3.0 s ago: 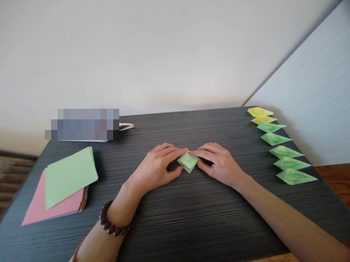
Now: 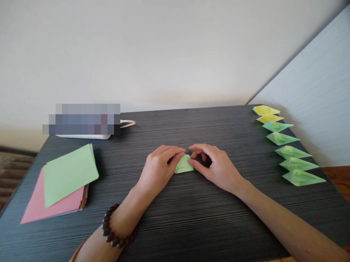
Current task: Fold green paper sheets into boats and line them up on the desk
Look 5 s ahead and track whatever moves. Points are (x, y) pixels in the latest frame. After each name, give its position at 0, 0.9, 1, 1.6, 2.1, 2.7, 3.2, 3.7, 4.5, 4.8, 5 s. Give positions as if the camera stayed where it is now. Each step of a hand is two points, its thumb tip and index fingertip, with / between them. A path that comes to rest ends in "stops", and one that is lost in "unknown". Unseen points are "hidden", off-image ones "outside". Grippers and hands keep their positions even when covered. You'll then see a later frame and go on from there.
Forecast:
folded green paper: (184, 164) (189, 160) (190, 160) (190, 161) (191, 167) (190, 168) (192, 166) (193, 169) (195, 160) stops
left hand: (182, 155)/(186, 153) (186, 153)/(186, 149) (187, 153)/(186, 149) (188, 156)/(186, 152) (191, 161)/(194, 157) (191, 161)/(193, 159) (193, 163)/(190, 152) (193, 168)/(191, 168) (198, 172)/(191, 163) (195, 171)/(188, 173) (197, 174)/(194, 174)
right hand: (192, 162)/(190, 150) (195, 161)/(191, 158) (195, 161)/(190, 157) (196, 160)/(190, 159) (195, 165)/(192, 166) (194, 166)/(194, 167) (195, 160)/(195, 166) (195, 160)/(197, 167) (199, 153)/(202, 160) (199, 153)/(204, 163) (199, 151)/(205, 162)

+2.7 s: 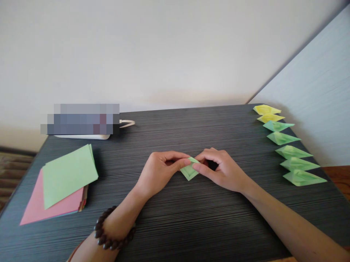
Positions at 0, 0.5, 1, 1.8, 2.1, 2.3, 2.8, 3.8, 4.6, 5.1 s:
folded green paper: (190, 169) (192, 167) (193, 170) (195, 160) (195, 161) (195, 161) (190, 160) (196, 166) (195, 171) (195, 170)
left hand: (190, 161)/(193, 160) (192, 164)/(190, 153) (193, 169)/(191, 169) (198, 172)/(191, 163) (195, 171)/(188, 173) (197, 174)/(194, 175) (193, 164)/(193, 167) (192, 178)/(188, 165) (187, 171)/(190, 171) (187, 173)/(187, 171)
right hand: (194, 167)/(194, 168) (195, 160)/(195, 167) (195, 160)/(197, 168) (199, 153)/(202, 160) (198, 153)/(204, 163) (199, 152)/(205, 163) (198, 159)/(206, 171) (197, 157)/(207, 167) (193, 162)/(198, 164) (205, 180)/(198, 168)

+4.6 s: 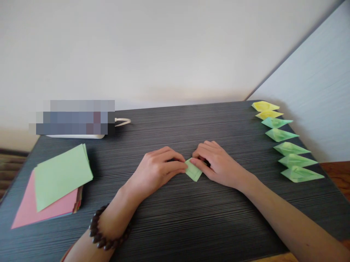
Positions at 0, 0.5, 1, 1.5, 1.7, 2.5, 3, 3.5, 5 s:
folded green paper: (193, 170) (193, 168) (191, 166) (190, 163) (190, 163) (189, 165) (190, 166) (191, 166) (188, 159)
left hand: (184, 170)/(188, 169) (184, 172)/(184, 170) (186, 173)/(188, 170) (184, 167)/(183, 167) (183, 163)/(182, 164) (181, 162)/(179, 162) (178, 161)/(189, 157) (181, 161)/(188, 158) (185, 166)/(187, 159)
right hand: (191, 160)/(196, 163) (202, 178)/(196, 167) (200, 170)/(195, 168) (199, 163)/(199, 162) (198, 160)/(199, 161) (194, 157)/(199, 160) (194, 158)/(201, 159) (198, 158)/(202, 158) (197, 163)/(193, 160)

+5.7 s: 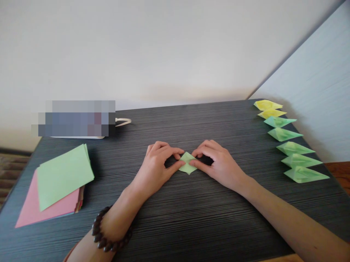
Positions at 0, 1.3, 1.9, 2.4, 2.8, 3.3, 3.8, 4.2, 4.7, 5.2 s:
folded green paper: (188, 163) (190, 169) (187, 168) (187, 168) (189, 166) (184, 148) (183, 155) (187, 160) (189, 173) (189, 168)
left hand: (183, 161)/(184, 154) (178, 170)/(190, 166) (183, 174)/(182, 169) (188, 172)/(179, 173) (189, 172)/(184, 162) (183, 151)/(183, 150) (190, 162)/(186, 149) (192, 167)/(188, 178) (192, 168)/(185, 190) (189, 161)/(182, 182)
right hand: (191, 162)/(193, 160) (201, 167)/(191, 167) (205, 177)/(192, 167) (204, 177)/(192, 165) (199, 170)/(193, 162) (187, 150)/(188, 146) (195, 155)/(195, 163) (198, 160)/(204, 173) (195, 173)/(207, 182) (196, 170)/(207, 180)

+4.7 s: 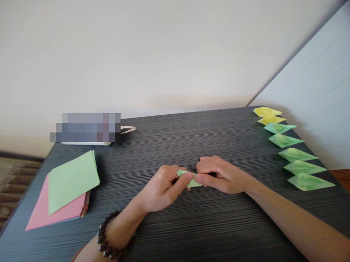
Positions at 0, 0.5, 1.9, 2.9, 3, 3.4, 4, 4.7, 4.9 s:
folded green paper: (190, 179) (190, 174) (191, 174) (188, 162) (189, 165) (189, 173) (192, 167) (190, 162) (190, 163)
left hand: (193, 175)/(186, 196) (190, 167)/(184, 188) (187, 166)/(189, 188) (190, 172)/(185, 159) (191, 175)/(187, 169) (192, 184)/(185, 176) (188, 167)/(187, 171) (186, 160)/(184, 163) (185, 160)/(183, 163)
right hand: (196, 179)/(208, 189) (197, 176)/(208, 186) (196, 173)/(212, 179) (193, 170)/(196, 164) (198, 172)/(200, 167) (197, 177)/(194, 176) (202, 167)/(200, 171) (200, 163)/(197, 167) (200, 163)/(197, 167)

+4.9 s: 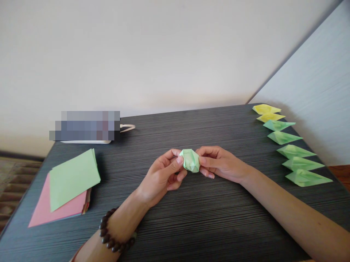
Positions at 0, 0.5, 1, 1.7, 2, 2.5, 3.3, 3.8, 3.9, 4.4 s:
left hand: (185, 157)/(183, 160) (183, 158)/(183, 151) (193, 169)/(188, 153) (191, 166)/(186, 157) (192, 166)/(187, 159) (185, 164)/(183, 162) (189, 169)/(182, 164) (190, 172)/(179, 169) (191, 171)/(179, 168) (187, 167)/(182, 155)
right hand: (199, 160)/(197, 164) (198, 157)/(196, 161) (199, 166)/(193, 144) (193, 159)/(190, 158) (193, 159)/(194, 160) (191, 164)/(192, 159) (191, 163)/(189, 163) (193, 167)/(188, 162) (194, 167)/(188, 161) (193, 166)/(188, 156)

